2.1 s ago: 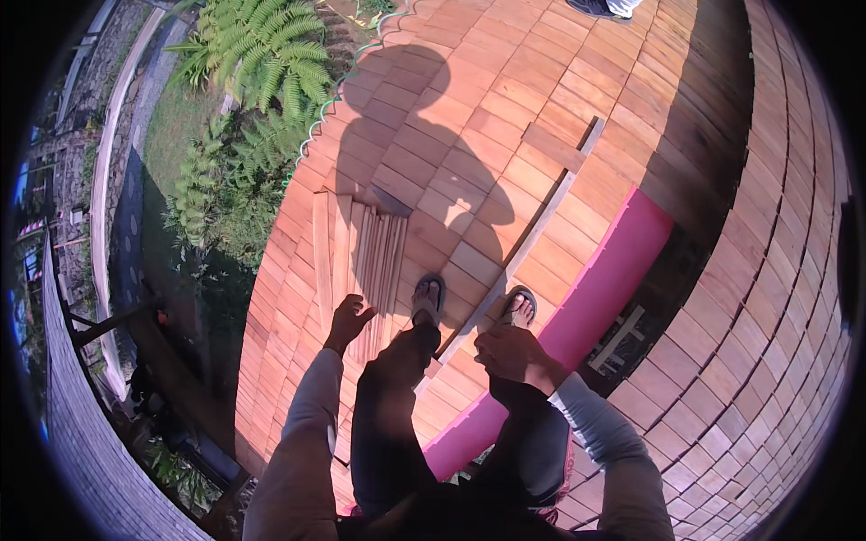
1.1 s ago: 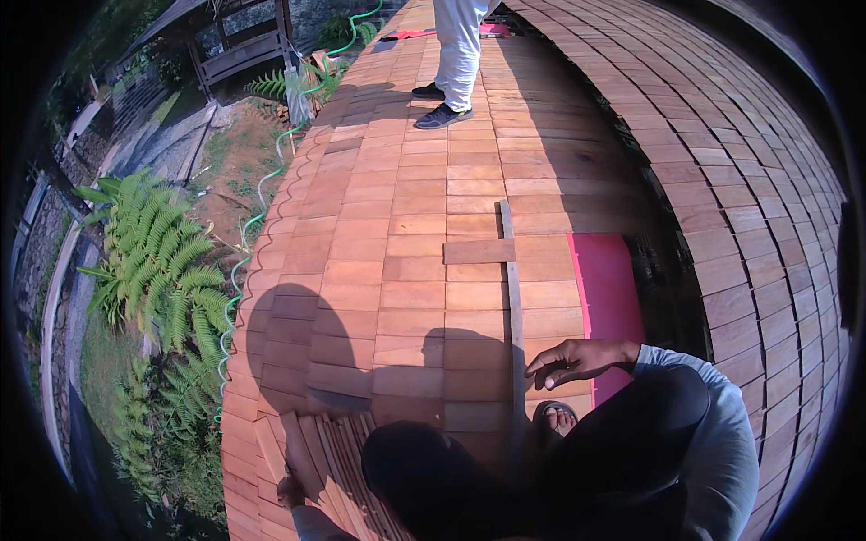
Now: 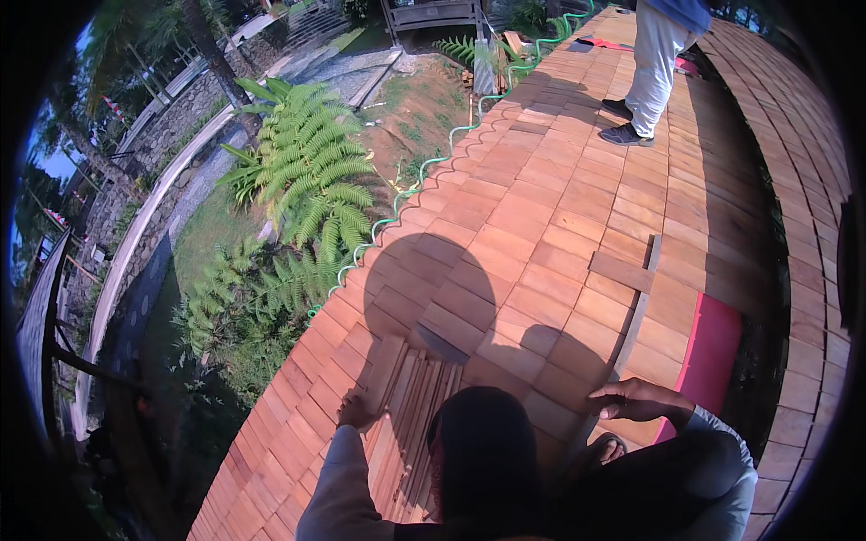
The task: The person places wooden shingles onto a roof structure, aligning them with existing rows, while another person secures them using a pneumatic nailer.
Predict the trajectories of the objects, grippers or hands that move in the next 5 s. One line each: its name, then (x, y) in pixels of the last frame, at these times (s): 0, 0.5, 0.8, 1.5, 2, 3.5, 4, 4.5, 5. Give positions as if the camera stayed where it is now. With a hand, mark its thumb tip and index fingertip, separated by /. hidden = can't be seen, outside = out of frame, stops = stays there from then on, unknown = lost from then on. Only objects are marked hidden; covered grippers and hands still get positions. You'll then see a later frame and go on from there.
bundle of wooden shingles: (379, 399) (395, 411) (398, 402) (374, 357) (386, 361) (563, 361) (553, 406) (535, 408) (532, 408)
tan wooden shingle: hidden hidden hidden hidden hidden hidden hidden (668, 337) (705, 321)
left hand: (388, 416)/(352, 398) (394, 438)/(367, 420) (394, 427)/(377, 412) (372, 419)/(364, 412) (394, 438)/(381, 423) (516, 339)/(542, 305) (497, 380)/(515, 371) (500, 370)/(523, 362) (497, 372)/(514, 367)
right hand: (598, 417)/(590, 398) (583, 419)/(573, 403) (582, 415)/(571, 398) (590, 416)/(581, 398) (593, 413)/(584, 394) (606, 399)/(579, 382) (602, 408)/(586, 411) (660, 398)/(650, 380) (734, 371)/(749, 342)

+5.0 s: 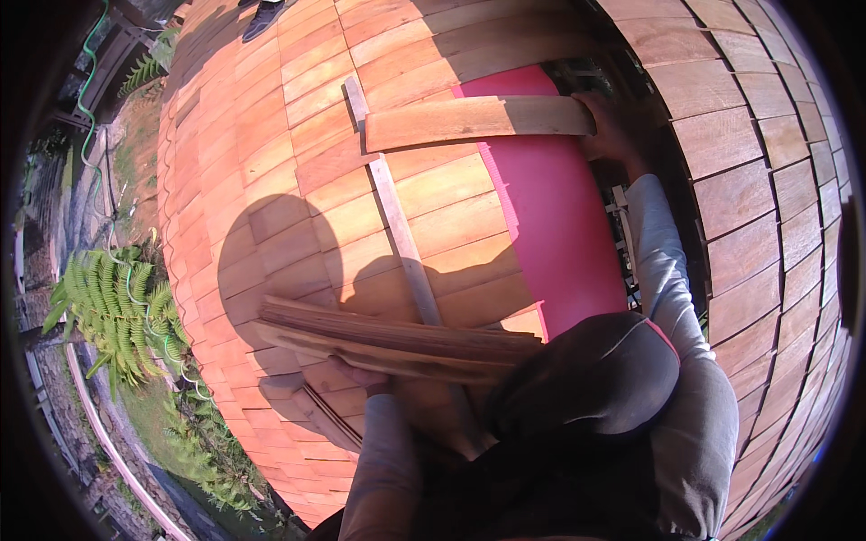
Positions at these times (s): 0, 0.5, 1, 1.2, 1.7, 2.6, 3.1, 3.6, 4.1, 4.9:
bundle of wooden shingles: (392, 345) (392, 351) (391, 353) (392, 350) (391, 344) (368, 335) (370, 341) (381, 342) (386, 340) (389, 343)
tan wooden shingle: (480, 119) (473, 102) (461, 101) (463, 97) (464, 99) (467, 107) stops
tan wooden shingle: hidden hidden hidden hidden hidden hidden hidden (329, 236) (478, 139) (477, 134)
right hand: (579, 137)/(573, 93) (568, 91)/(551, 63) (551, 99)/(535, 69) (485, 105)/(483, 68) (461, 118)/(465, 82) (384, 330)/(378, 312) (391, 337)/(398, 337) (455, 255)/(433, 201) (565, 140)/(541, 102) (558, 130)/(532, 98)

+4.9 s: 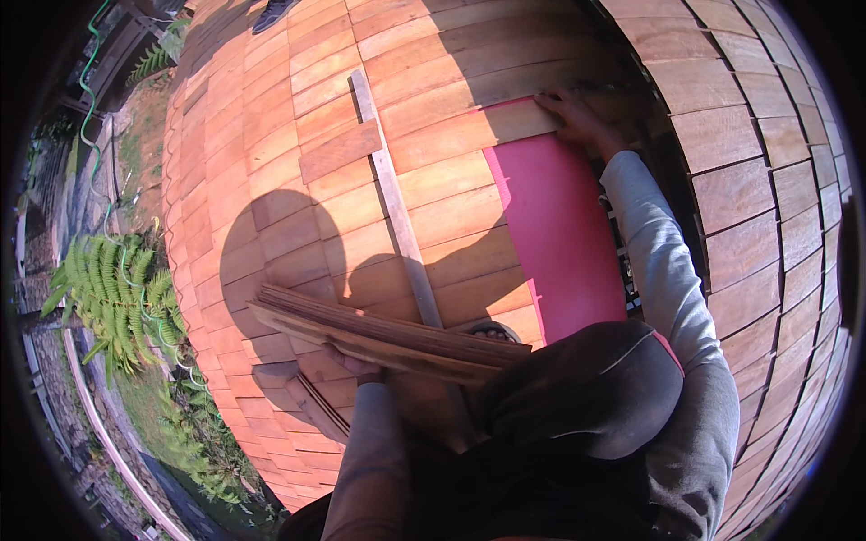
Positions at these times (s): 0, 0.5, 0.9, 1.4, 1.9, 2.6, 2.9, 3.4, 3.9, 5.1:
bundle of wooden shingles: (386, 335) (388, 335) (386, 331) (374, 337) (392, 328) (392, 327) (393, 328) (394, 326) (367, 324) (386, 332)
yellowish wooden shingle: hidden hidden hidden hidden (400, 174) (494, 163) (492, 162) (494, 161) (486, 172) (488, 164)
right hand: (562, 130)/(536, 97) (549, 133)/(534, 99) (513, 128)/(509, 99) (384, 331)/(386, 332) (544, 215)/(523, 153) (588, 159)/(561, 126) (585, 156)/(558, 123) (591, 147)/(566, 120) (502, 207)/(485, 141) (509, 179)/(498, 126)

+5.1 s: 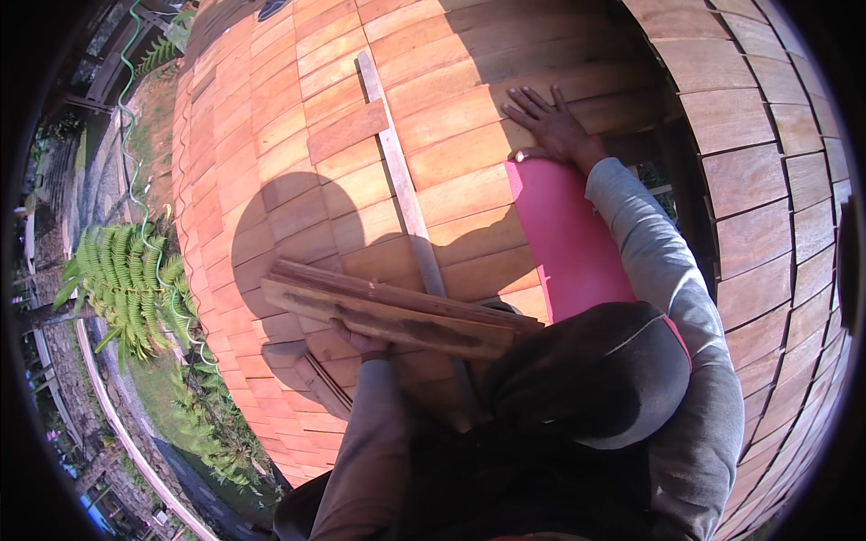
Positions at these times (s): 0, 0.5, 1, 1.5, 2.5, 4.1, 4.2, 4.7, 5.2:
left hand: (327, 321)/(351, 288) (328, 320)/(354, 289) (323, 319)/(343, 294) (323, 325)/(348, 294) (329, 316)/(353, 288) (327, 319)/(355, 287) (326, 324)/(352, 292) (330, 321)/(356, 286) (338, 304)/(350, 261)
right hand: (519, 159)/(507, 105) (515, 159)/(510, 106) (509, 160)/(506, 106) (515, 164)/(499, 99) (524, 161)/(513, 86) (553, 104)/(566, 79) (536, 133)/(541, 118) (416, 320)/(415, 329) (540, 283)/(526, 223)

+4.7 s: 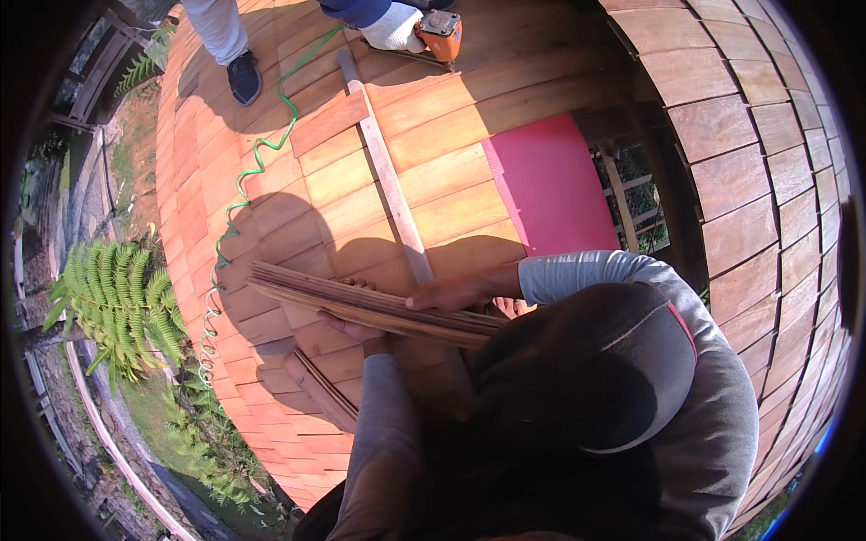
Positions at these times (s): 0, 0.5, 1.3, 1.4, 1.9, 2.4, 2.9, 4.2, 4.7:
bundle of wooden shingles: (376, 307) (385, 289) (388, 290) (388, 289) (391, 286) (381, 287) (385, 289) (369, 292) (372, 292)
pale wooden shingle: hidden (392, 219) (496, 161) (497, 161) (497, 158) (473, 171) stops
left hand: (318, 317)/(341, 279) (324, 297)/(334, 256) (319, 297)/(342, 256) (318, 296)/(343, 255) (322, 294)/(346, 253) (325, 290)/(351, 252) (325, 288)/(354, 251) (320, 295)/(354, 255) (319, 304)/(342, 268)
right hand: (403, 301)/(403, 315) (524, 253)/(505, 196) (588, 151)/(566, 117) (589, 150)/(566, 117) (587, 142)/(573, 113) (502, 305)/(493, 290) (425, 275)/(429, 289) (406, 293)/(408, 300) (413, 299)/(404, 295)

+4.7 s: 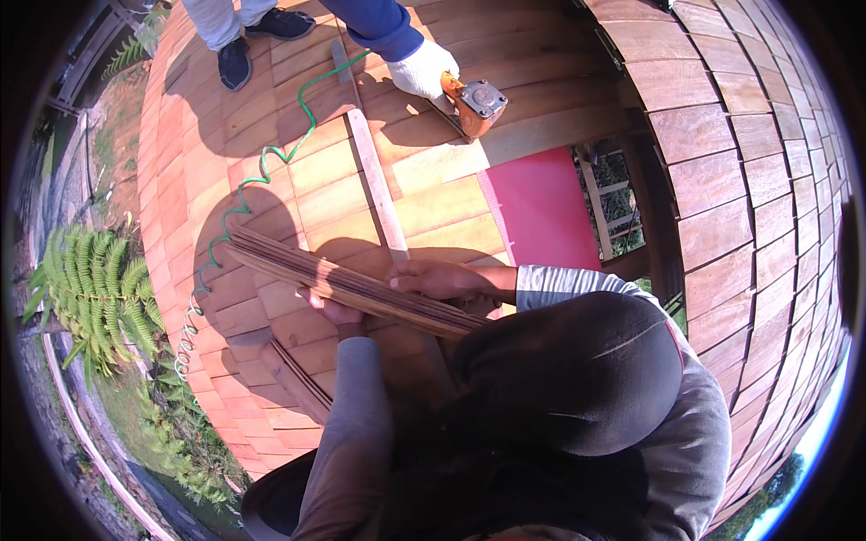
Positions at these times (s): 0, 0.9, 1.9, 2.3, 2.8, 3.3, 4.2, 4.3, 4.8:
bundle of wooden shingles: (349, 283) (361, 283) (360, 280) (361, 275) stops
light tan wooden shingle: hidden (495, 212) (487, 191) (482, 193) (475, 198) (499, 188) (482, 194) (481, 195) (474, 193)
left hand: (296, 294)/(319, 257) (301, 283)/(336, 251) (297, 279)/(336, 250) (299, 276)/(337, 248) (300, 277)/(338, 247) (301, 276)/(334, 247) (300, 275)/(324, 246) stops
right hand: (392, 287)/(382, 285) (582, 228)/(573, 182) (576, 180)/(551, 149) (577, 181)/(553, 148) (572, 189)/(547, 154) (574, 189)/(549, 152) (567, 182)/(554, 144) (563, 183)/(553, 143) (554, 187)/(549, 146)

